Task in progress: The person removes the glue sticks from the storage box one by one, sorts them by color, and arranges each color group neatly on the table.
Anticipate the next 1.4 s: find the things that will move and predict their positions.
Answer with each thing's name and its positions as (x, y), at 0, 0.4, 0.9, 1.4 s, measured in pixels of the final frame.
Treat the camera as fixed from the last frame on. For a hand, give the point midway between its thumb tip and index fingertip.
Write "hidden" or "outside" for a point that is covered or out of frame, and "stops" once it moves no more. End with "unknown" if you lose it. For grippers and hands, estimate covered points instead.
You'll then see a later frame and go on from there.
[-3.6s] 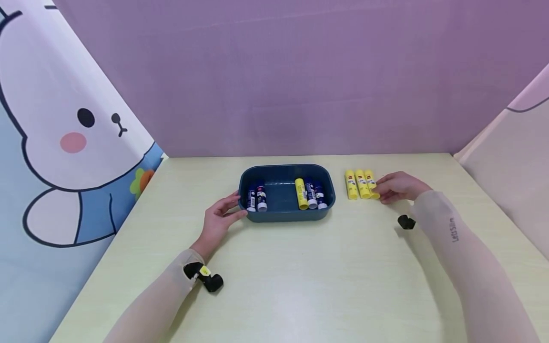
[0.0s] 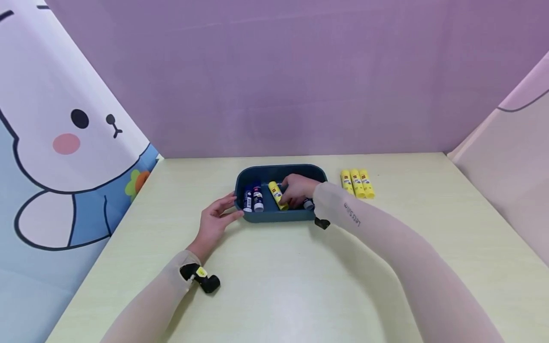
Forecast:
yellow glue stick: (277, 194) (277, 195) (279, 192) (286, 180)
right hand: (278, 195) (278, 200) (280, 194) (288, 182)

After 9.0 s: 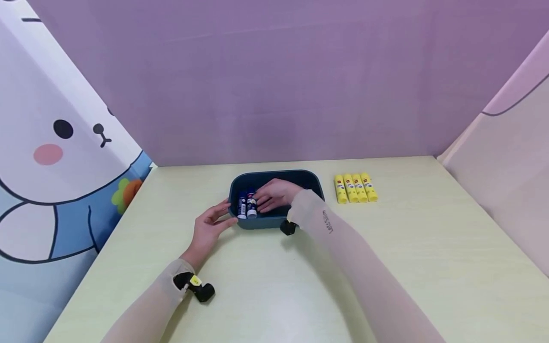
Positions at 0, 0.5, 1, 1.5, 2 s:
dark blue glue stick: (251, 205) (250, 205) (250, 203) (249, 202) (252, 193)

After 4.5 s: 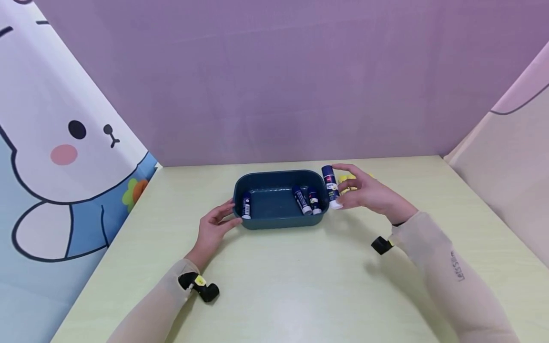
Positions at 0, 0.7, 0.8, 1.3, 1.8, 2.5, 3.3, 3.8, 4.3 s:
dark blue glue stick: (332, 187) (348, 206) (349, 210) (356, 222) (355, 227) (350, 224) stops
right hand: (334, 184) (350, 202) (351, 206) (357, 218) (356, 221) (358, 219) (349, 197) (329, 191) (306, 185)

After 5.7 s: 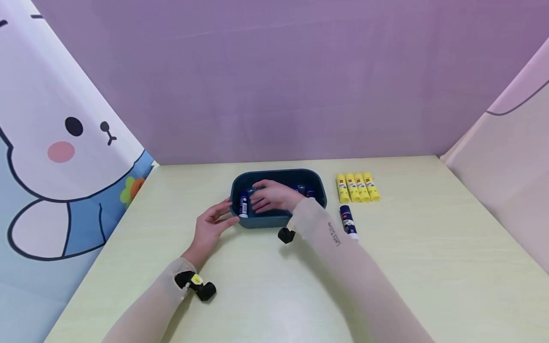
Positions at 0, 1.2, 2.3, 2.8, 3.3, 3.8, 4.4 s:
dark blue glue stick: (244, 205) (239, 205) (248, 194) (256, 189) (268, 187) (280, 187) (300, 186)
right hand: (250, 192) (239, 198) (249, 188) (258, 185) (271, 183) (284, 183) (304, 181)

